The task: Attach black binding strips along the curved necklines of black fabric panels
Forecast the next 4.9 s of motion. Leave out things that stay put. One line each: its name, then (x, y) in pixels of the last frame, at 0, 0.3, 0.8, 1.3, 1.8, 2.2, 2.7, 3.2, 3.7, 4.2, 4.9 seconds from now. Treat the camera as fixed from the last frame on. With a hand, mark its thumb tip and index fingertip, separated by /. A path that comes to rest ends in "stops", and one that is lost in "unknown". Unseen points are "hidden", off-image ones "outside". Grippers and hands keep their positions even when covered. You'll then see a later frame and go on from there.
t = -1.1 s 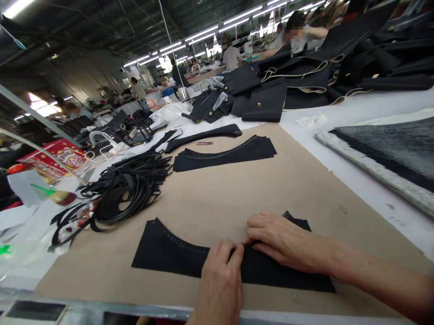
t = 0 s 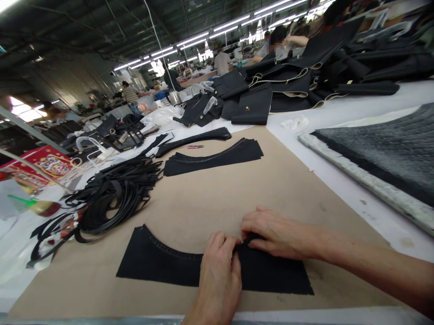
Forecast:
left hand: (230, 253)/(244, 246) (231, 253)/(248, 248) (233, 270)/(243, 251) (246, 247)/(258, 240) (249, 266)/(260, 242) (256, 247)/(262, 235) (260, 243)/(273, 233) (262, 254)/(271, 233) (264, 252)/(274, 231) (263, 254)/(274, 228) (274, 246)/(282, 224)
right hand: (254, 243)/(250, 246) (254, 240)/(251, 246) (258, 241)/(250, 240) (264, 238)/(260, 236) (269, 234)/(266, 239) (273, 235)/(266, 230) (277, 227)/(273, 232) (287, 224)/(275, 233) (292, 223)/(276, 231) (294, 218)/(279, 217) (294, 224)/(281, 219)

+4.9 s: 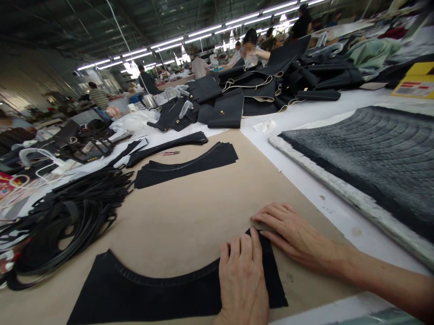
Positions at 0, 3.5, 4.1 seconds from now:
black curved fabric panel: (186, 297) (179, 168) (222, 159)
left hand: (248, 254)/(254, 229) (146, 174)/(145, 170) (305, 221)/(313, 215)
right hand: (264, 229)/(252, 224) (221, 150)/(218, 146) unknown

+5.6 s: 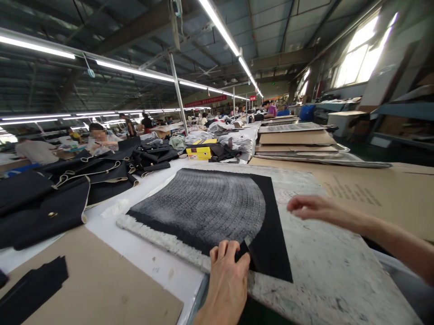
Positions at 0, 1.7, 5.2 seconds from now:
left hand: (244, 262)/(252, 262) (249, 252)/(247, 237) unknown

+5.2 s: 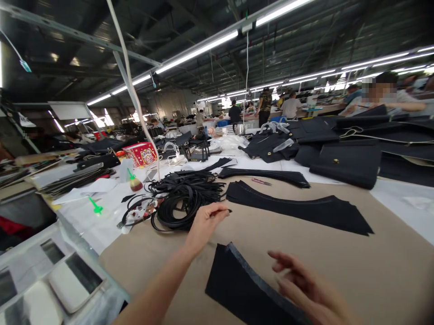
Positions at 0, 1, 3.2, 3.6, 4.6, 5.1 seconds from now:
black binding strip: hidden (318, 225) outside (380, 320) outside (322, 324)
left hand: (229, 213)/(231, 214) (199, 201)/(196, 202) (172, 209)/(173, 202) (254, 227)/(262, 218) (309, 316)/(312, 319) (300, 308)/(305, 316)
right hand: (270, 265)/(262, 246) (290, 218)/(294, 223) outside outside outside outside

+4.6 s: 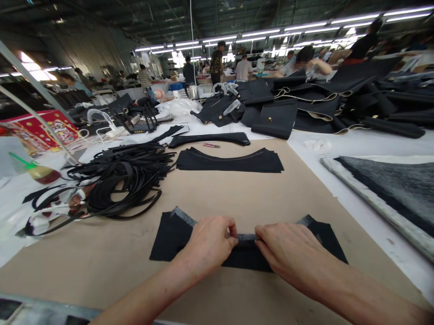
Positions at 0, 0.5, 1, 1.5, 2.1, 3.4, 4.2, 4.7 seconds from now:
black binding strip: (247, 243) (242, 241) (240, 241) stops
left hand: (233, 240)/(235, 241) (228, 237)/(232, 241) (226, 235)/(229, 242) (226, 235)/(228, 242) (225, 236)/(231, 232) (236, 256)/(262, 245) (244, 255)/(268, 246) (245, 254)/(270, 246)
right hand: (265, 237)/(266, 250) (258, 236)/(261, 248) (255, 236)/(259, 248) (254, 236)/(258, 248) (256, 239)/(260, 243) (289, 235)/(294, 239) (304, 235)/(309, 235) (301, 231)/(307, 232)

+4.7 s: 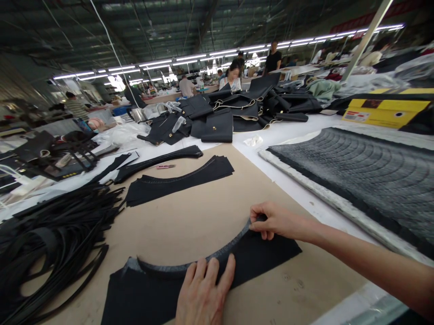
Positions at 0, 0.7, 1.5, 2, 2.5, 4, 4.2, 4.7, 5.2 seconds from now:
black binding strip: (201, 265) (200, 271) (198, 271) (202, 269) (198, 269) (215, 265) (205, 269) stops
left hand: (213, 278)/(232, 256) (246, 264)/(249, 243) (245, 267)/(244, 243) (247, 249)/(244, 250) (246, 261)/(243, 243) (199, 275)/(206, 269) (156, 276)/(163, 268) (150, 277)/(151, 280) (136, 274)/(132, 283)

